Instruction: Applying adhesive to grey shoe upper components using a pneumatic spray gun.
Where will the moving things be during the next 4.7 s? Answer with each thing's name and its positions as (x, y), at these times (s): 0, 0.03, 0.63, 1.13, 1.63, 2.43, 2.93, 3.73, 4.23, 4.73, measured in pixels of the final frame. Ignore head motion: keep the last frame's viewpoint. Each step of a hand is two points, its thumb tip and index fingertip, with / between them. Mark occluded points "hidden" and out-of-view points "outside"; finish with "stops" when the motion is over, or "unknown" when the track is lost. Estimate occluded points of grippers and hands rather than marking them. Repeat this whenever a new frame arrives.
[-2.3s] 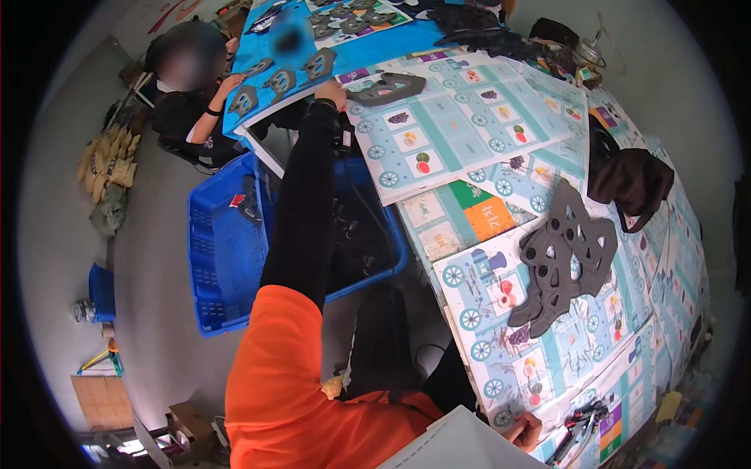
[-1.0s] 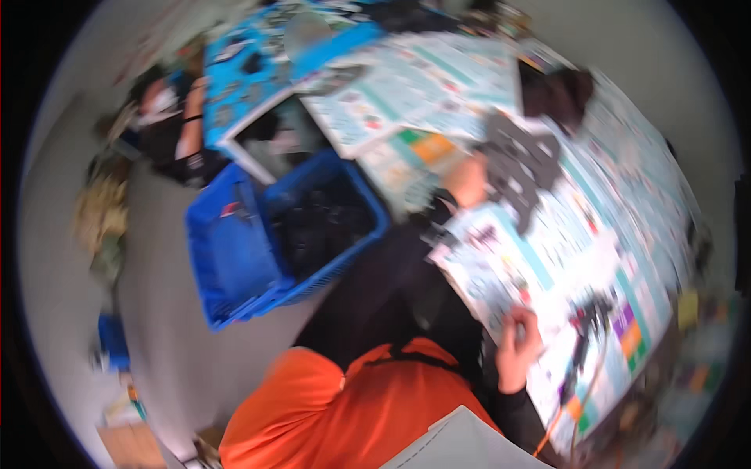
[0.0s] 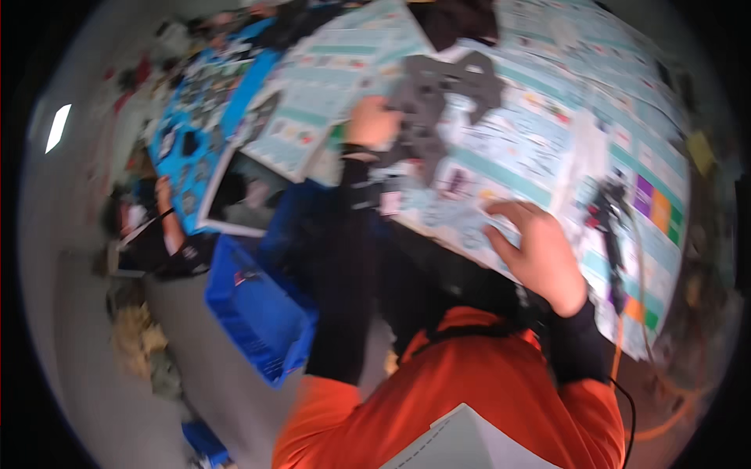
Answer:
grey shoe upper piece: (417, 123) (415, 129) (514, 188) (502, 205) stops
left hand: (405, 114)/(395, 113) (400, 113)/(394, 110) (468, 208)/(466, 206) (477, 204)/(468, 195) (472, 202)/(466, 195) (470, 201)/(464, 193) (470, 201)/(464, 191) (470, 202)/(464, 192) (391, 279)/(421, 286) (382, 347)/(422, 324)
right hand: (490, 233)/(492, 212) (493, 226)/(496, 204) (563, 192)/(571, 174) (618, 235)/(616, 209) (619, 241)/(626, 212) (617, 241)/(631, 205) (615, 240)/(625, 197) (616, 242)/(630, 206) (618, 232)/(629, 204) (608, 219)/(616, 199)

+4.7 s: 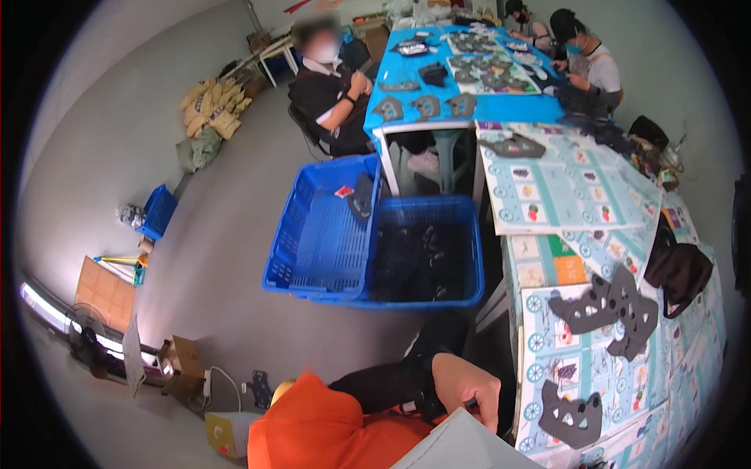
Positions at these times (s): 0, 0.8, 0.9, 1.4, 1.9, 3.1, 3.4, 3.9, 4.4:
left hand: (454, 438)/(478, 442) (250, 333)/(274, 289) (223, 335)/(226, 258) (226, 333)/(271, 236) (420, 292)/(430, 279) (438, 310)/(431, 340) (474, 338)/(465, 359) (454, 319)/(474, 311) (554, 377)/(569, 355)
right hand: outside (545, 434)/(558, 422) (546, 430)/(558, 418) (543, 431)/(539, 385) (493, 408)/(500, 388) (408, 388)/(412, 377) (397, 462)/(365, 447) (446, 357)/(463, 323) (594, 447)/(600, 441)

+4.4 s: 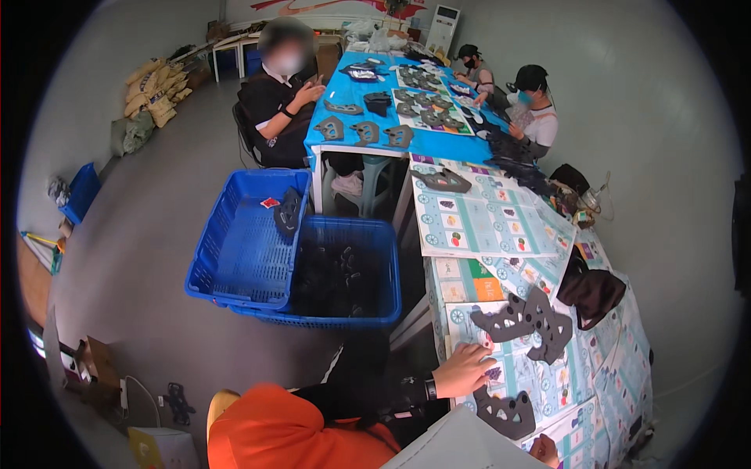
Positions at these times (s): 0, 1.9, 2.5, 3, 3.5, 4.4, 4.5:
pneumatic spray gun: (534, 465) (534, 465) (533, 466) (520, 436) (526, 441) (525, 468) (525, 468)
left hand: (482, 379)/(494, 359) (451, 352)/(459, 310) (479, 397)/(482, 383) (485, 394)/(477, 392) (490, 394)/(481, 391) (414, 319)/(436, 319) (416, 333)/(438, 328)
right hand: (533, 437)/(538, 432) (535, 467)/(550, 458) outside/(540, 468) (508, 458)/(506, 442) (510, 459)/(512, 445) outside/(467, 446) outside/(448, 468)

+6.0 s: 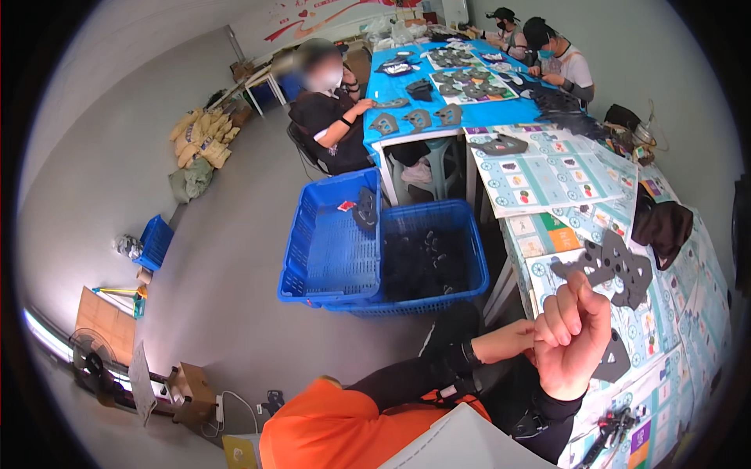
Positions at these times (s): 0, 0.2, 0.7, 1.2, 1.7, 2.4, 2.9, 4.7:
left hand: (550, 330)/(556, 335) (550, 333)/(552, 347) (551, 345)/(546, 344) (545, 348)/(531, 347) (548, 338)/(532, 341) (547, 334)/(533, 337) (524, 319)/(530, 295) (505, 335)/(523, 315)
right hand: (591, 279)/(584, 299) (614, 298)/(606, 292) (548, 321)/(556, 330) (566, 313)/(563, 338) (513, 386)/(507, 363) (529, 343)/(579, 302) (503, 357)/(536, 346) (526, 323)/(535, 308)

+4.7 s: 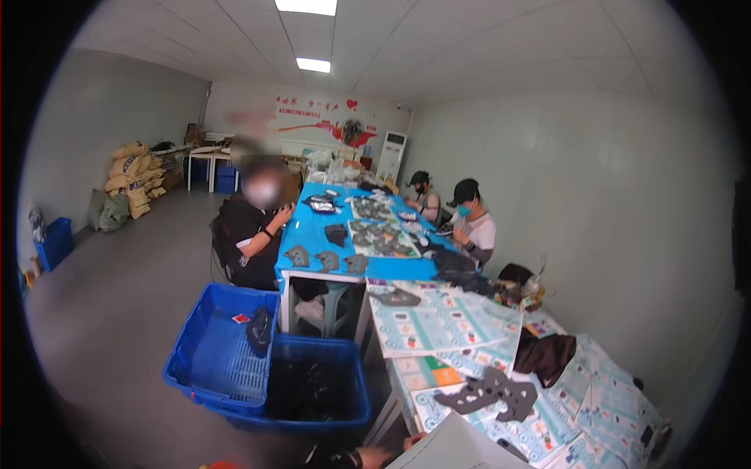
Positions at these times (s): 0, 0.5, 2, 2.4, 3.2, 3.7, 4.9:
grey shoe upper piece: (512, 449) (512, 449) (512, 449) (512, 449) (512, 449) (490, 454) (490, 451)
left hand: (394, 453)/(409, 436) (385, 440)/(394, 429) (380, 399)/(386, 374) (412, 392)/(417, 377) (460, 454)/(455, 455) (461, 452)/(455, 448) (461, 453)/(455, 447)
right hand: (414, 441)/(422, 429) (394, 448)/(434, 386) (469, 458)/(485, 435) (607, 454)/(601, 418) outside outside outside

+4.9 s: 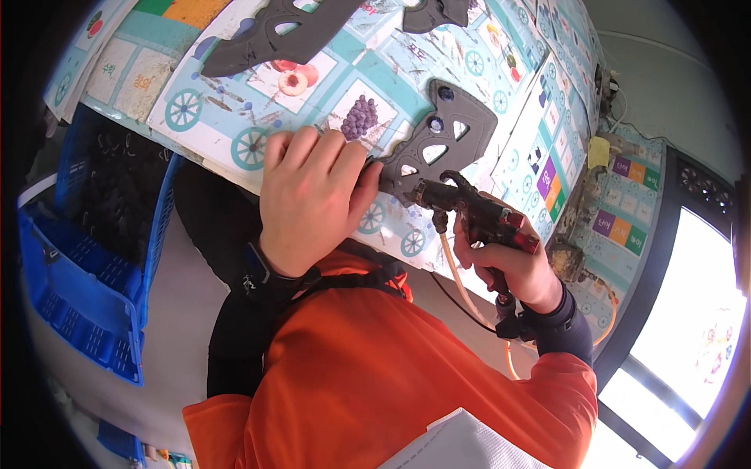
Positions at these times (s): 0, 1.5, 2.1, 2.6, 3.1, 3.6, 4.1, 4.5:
grey shoe upper piece: (437, 143) (442, 147) (437, 147) (437, 146) (438, 143) (440, 145) (440, 146) outside
pneumatic spray gun: (483, 218) (541, 170) (527, 168) (520, 183) (500, 191) (498, 201) (512, 225) (528, 186)
left hand: (372, 166)/(353, 166) (370, 162)/(352, 166) (369, 162)/(350, 166) (368, 163)/(352, 166) (368, 163)/(352, 166) (370, 163)/(352, 166) (375, 175)/(358, 174) (144, 58)/(143, 44)
right hand: (472, 253)/(460, 223) (528, 196)/(518, 183) (511, 194)/(501, 176) (510, 210)/(501, 202) (493, 227)/(479, 204) (489, 240)/(476, 212) (509, 261)/(494, 229) (516, 195)/(532, 177)

